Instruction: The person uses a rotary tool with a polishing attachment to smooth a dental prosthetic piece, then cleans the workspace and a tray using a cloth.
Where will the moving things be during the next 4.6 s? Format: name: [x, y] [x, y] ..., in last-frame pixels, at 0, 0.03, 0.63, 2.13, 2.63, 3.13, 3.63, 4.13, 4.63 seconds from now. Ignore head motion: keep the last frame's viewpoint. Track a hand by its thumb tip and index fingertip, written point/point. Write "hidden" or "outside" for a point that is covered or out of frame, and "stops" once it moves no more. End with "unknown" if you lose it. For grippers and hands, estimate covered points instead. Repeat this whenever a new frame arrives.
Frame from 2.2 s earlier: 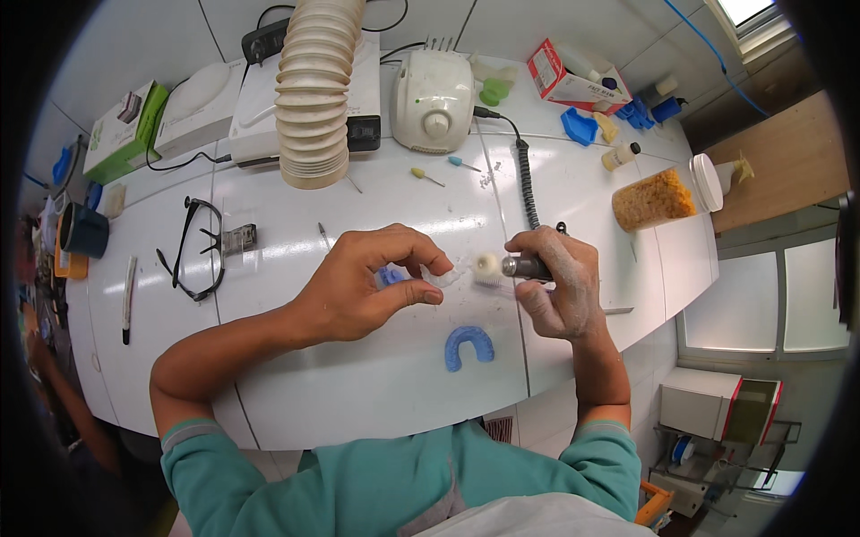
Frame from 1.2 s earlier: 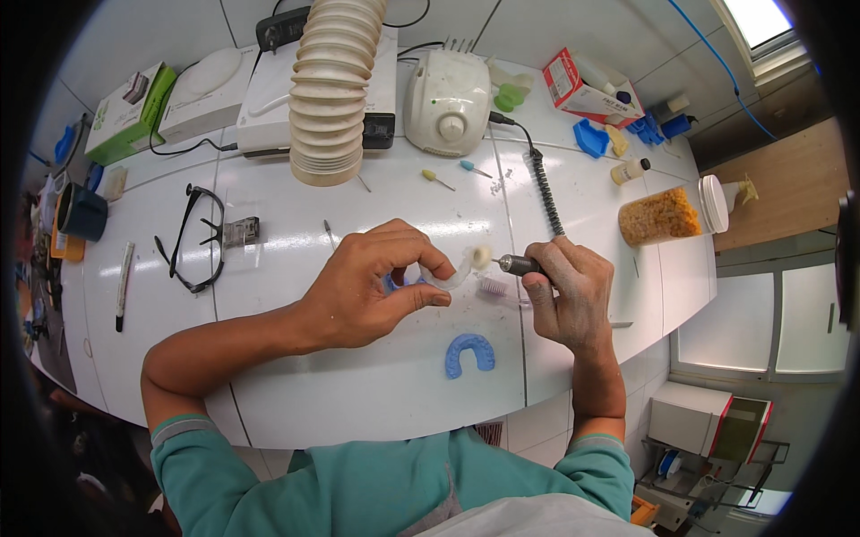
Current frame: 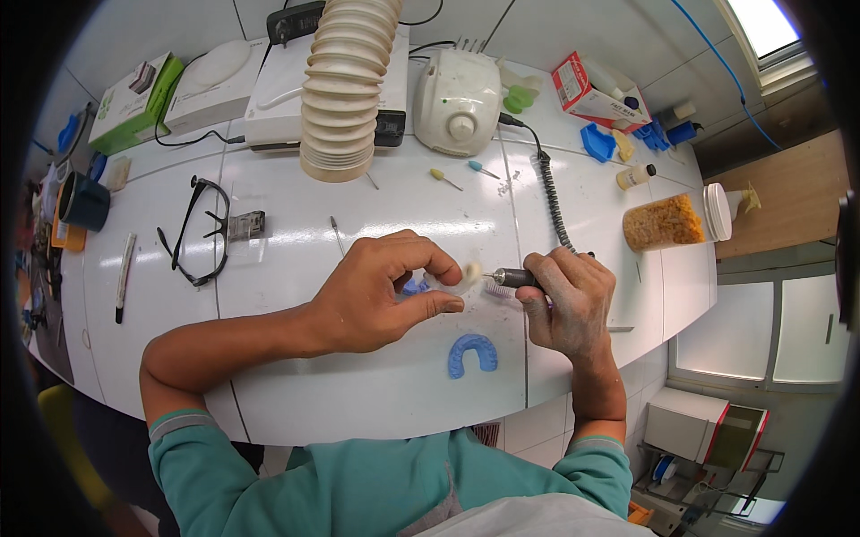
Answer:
black rotary handpiece with polishing wheel: [519, 278] [518, 278] [554, 240] [570, 217] [562, 216] [569, 216] [555, 222] [548, 241] [537, 240]
clear dental retainer: [454, 285] [454, 285] [459, 248] [158, 245] hidden hidden hidden hidden hidden
left hand: [451, 310]/[446, 284] [451, 310]/[445, 284] [442, 253]/[459, 235] [145, 250]/[140, 237] [71, 306]/[65, 303] [55, 267]/[52, 256] [461, 257]/[490, 224] [499, 241]/[511, 220] [499, 245]/[496, 230]
right hand: [502, 289]/[528, 270] [504, 288]/[529, 270] [538, 246]/[556, 226] [566, 219]/[566, 203] [562, 222]/[563, 203] [549, 217]/[558, 204] [533, 232]/[554, 220] [522, 252]/[551, 238] [514, 253]/[543, 235]

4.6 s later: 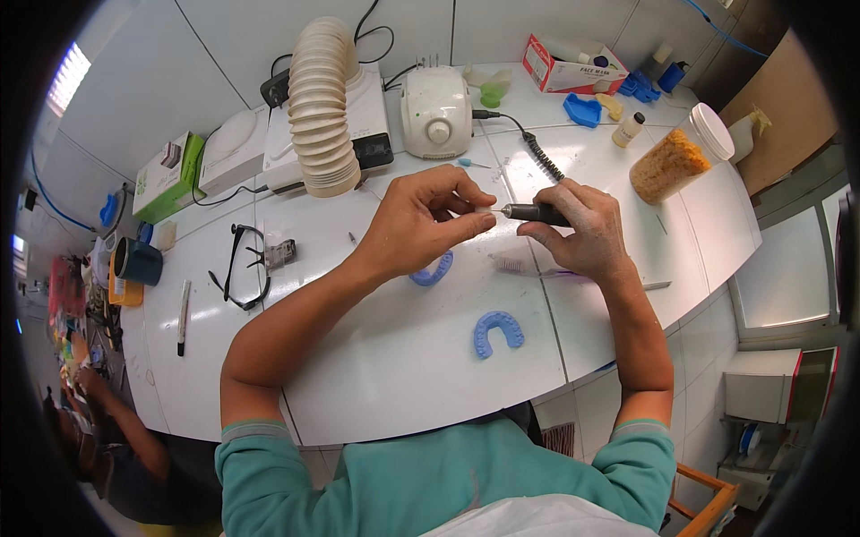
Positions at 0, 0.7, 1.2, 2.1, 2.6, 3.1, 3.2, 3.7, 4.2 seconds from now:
black rotary handpiece with polishing wheel: [535, 212] [549, 182] [559, 153] [570, 157] stops
wide blue dental arch model: [497, 324] [497, 324] [497, 324] [509, 325] [437, 304] [358, 285] [365, 291] [352, 294] [352, 294]
purple toothbrush: [548, 273] [548, 273] [548, 273] [612, 250] [668, 269] [656, 293] [655, 294] [621, 203] [587, 127]
slim metal hand tool: [653, 286] [653, 286] [653, 286] [653, 286] [653, 286] [634, 285] [637, 287] [603, 182] [570, 128]
left hand: [490, 221]/[486, 210] [467, 198]/[463, 196] [427, 284]/[432, 257] [498, 323]/[501, 307] [424, 298]/[429, 291] [347, 281]/[353, 268] [363, 291]/[366, 276] [410, 391]/[423, 385] [408, 380]/[429, 379]
right hand: [517, 230]/[540, 206] [558, 192]/[550, 168] [564, 169]/[564, 151] [601, 256]/[602, 251] [657, 272]/[662, 266] [648, 293]/[648, 278] [649, 292]/[648, 278] [627, 198]/[618, 187] [584, 135]/[588, 120]

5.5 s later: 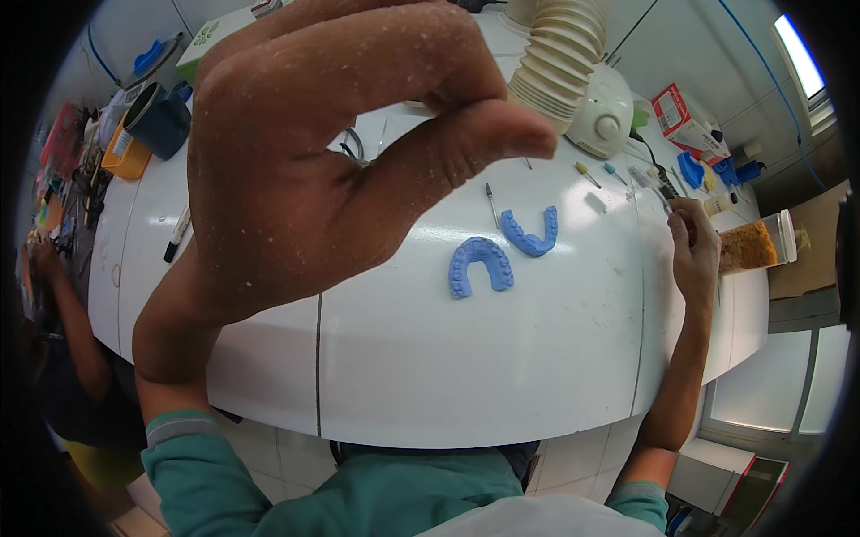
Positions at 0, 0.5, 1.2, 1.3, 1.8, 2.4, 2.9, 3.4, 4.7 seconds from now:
purple toothbrush: [661, 199] [672, 205] [648, 245] [657, 239] [641, 204] [642, 193] [645, 249] [655, 243] [688, 268]
left hand: [480, 155]/[458, 118] [496, 314]/[516, 296] [450, 430]/[482, 411] [452, 433]/[483, 414] [444, 437]/[475, 413] [442, 450]/[477, 425] [437, 452]/[470, 426] [427, 452]/[465, 428] [415, 448]/[459, 432]
right hand: [673, 212]/[671, 202] [677, 219]/[676, 202] [665, 256]/[658, 243] [671, 252]/[664, 240] [655, 218]/[648, 208] [653, 205]/[647, 196] [664, 254]/[660, 248] [671, 257]/[665, 248] [693, 283]/[690, 268]

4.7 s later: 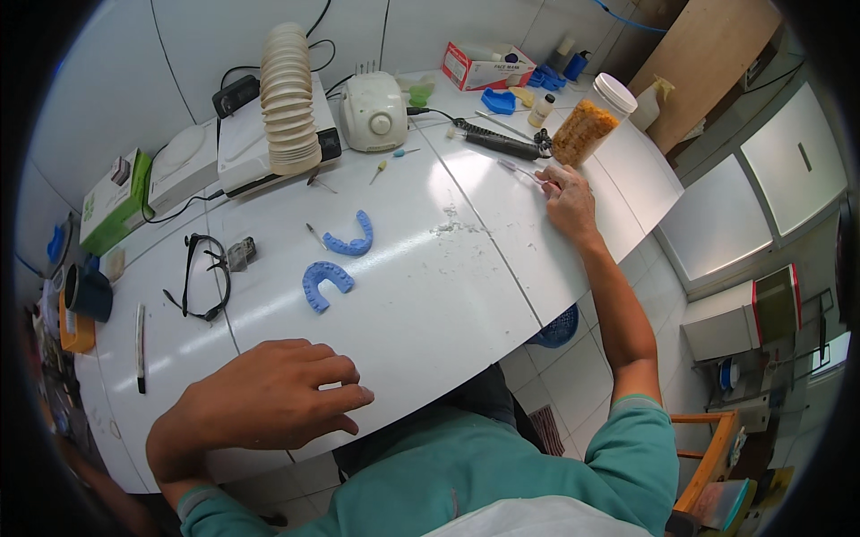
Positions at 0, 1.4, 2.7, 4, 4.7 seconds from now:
purple toothbrush: [537, 180] [549, 241] [535, 180] stops
blue rubber dental base mold: [499, 102] [499, 102] [499, 102] [446, 185] [416, 168]
left hand: [346, 431]/[366, 404] [331, 433]/[355, 399] [331, 401]/[313, 379] [335, 411]/[316, 379] [341, 403]/[309, 385]
right hand: [549, 188]/[539, 178] [564, 250]/[556, 240] [530, 146]/[522, 136] [469, 204]/[447, 189] [447, 182]/[423, 165]

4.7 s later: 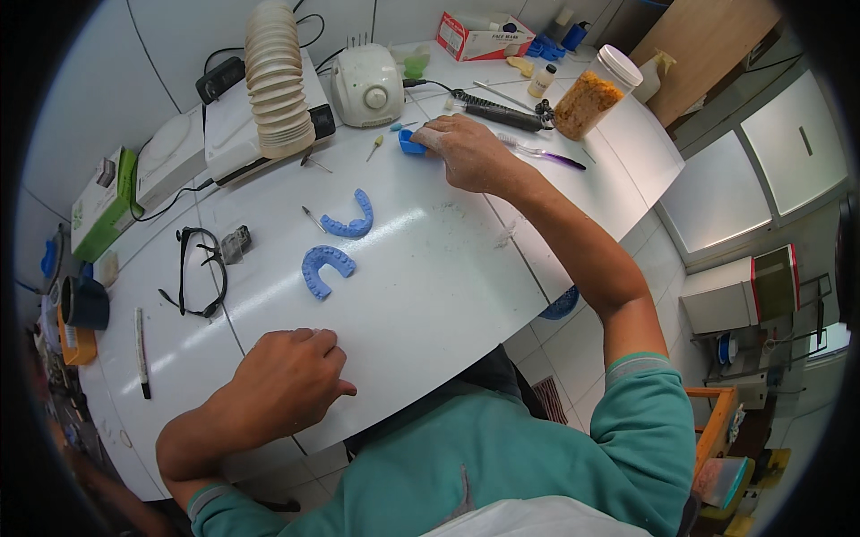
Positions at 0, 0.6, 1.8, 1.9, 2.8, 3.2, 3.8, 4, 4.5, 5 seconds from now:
blue rubber dental base mold: [414, 142] [425, 152] [453, 251] [443, 240] [495, 177] [527, 179] [548, 191] [537, 200] [500, 199] [522, 223]
right hand: [447, 156]/[422, 139] [455, 171]/[425, 160] [488, 267]/[456, 269] [477, 257]/[442, 260] [513, 195]/[492, 178] [538, 195]/[527, 179] [550, 212]/[548, 197] [539, 218]/[540, 206] [511, 219]/[492, 200] [539, 239]/[516, 231]

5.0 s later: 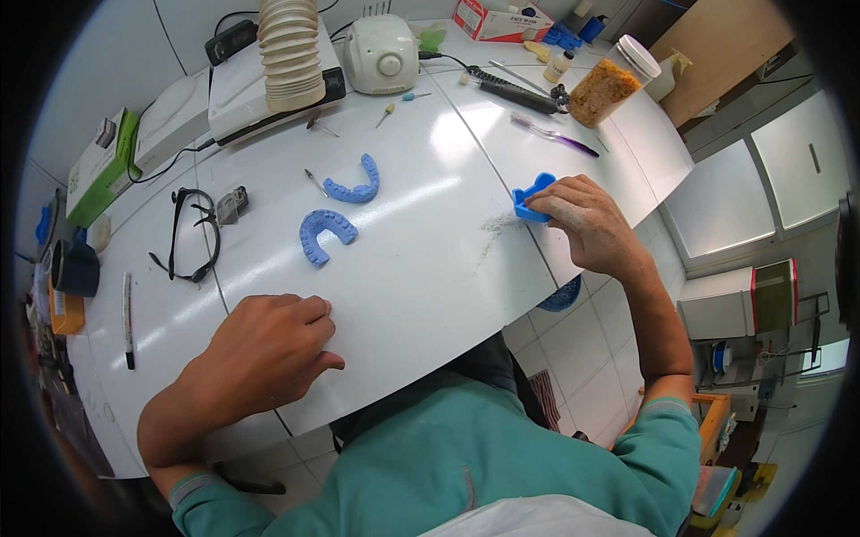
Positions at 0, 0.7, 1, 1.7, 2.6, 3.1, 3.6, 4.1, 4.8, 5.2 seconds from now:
narrow blue dental arch model: [359, 192] [359, 192] [359, 192] [359, 192] [398, 171] [147, 254] [136, 275] [102, 310] [181, 275] [178, 268]
blue rubber dental base mold: [535, 199] [512, 218] [498, 206] [573, 195] [577, 183] [583, 187] [592, 185] stops
left hand: [334, 362]/[308, 345] [332, 358]/[311, 339] [323, 246]/[348, 191] [323, 192]/[325, 175] [384, 194]/[383, 174] [159, 272]/[142, 247] [145, 290]/[133, 278] [113, 315]/[96, 306] [181, 301]/[171, 284] [186, 301]/[175, 282]
right hand: [551, 219]/[528, 208] [537, 236]/[510, 242] [521, 228]/[504, 226] [593, 217]/[573, 201] [592, 211]/[581, 185] [600, 211]/[591, 185] [603, 205]/[597, 178] stops

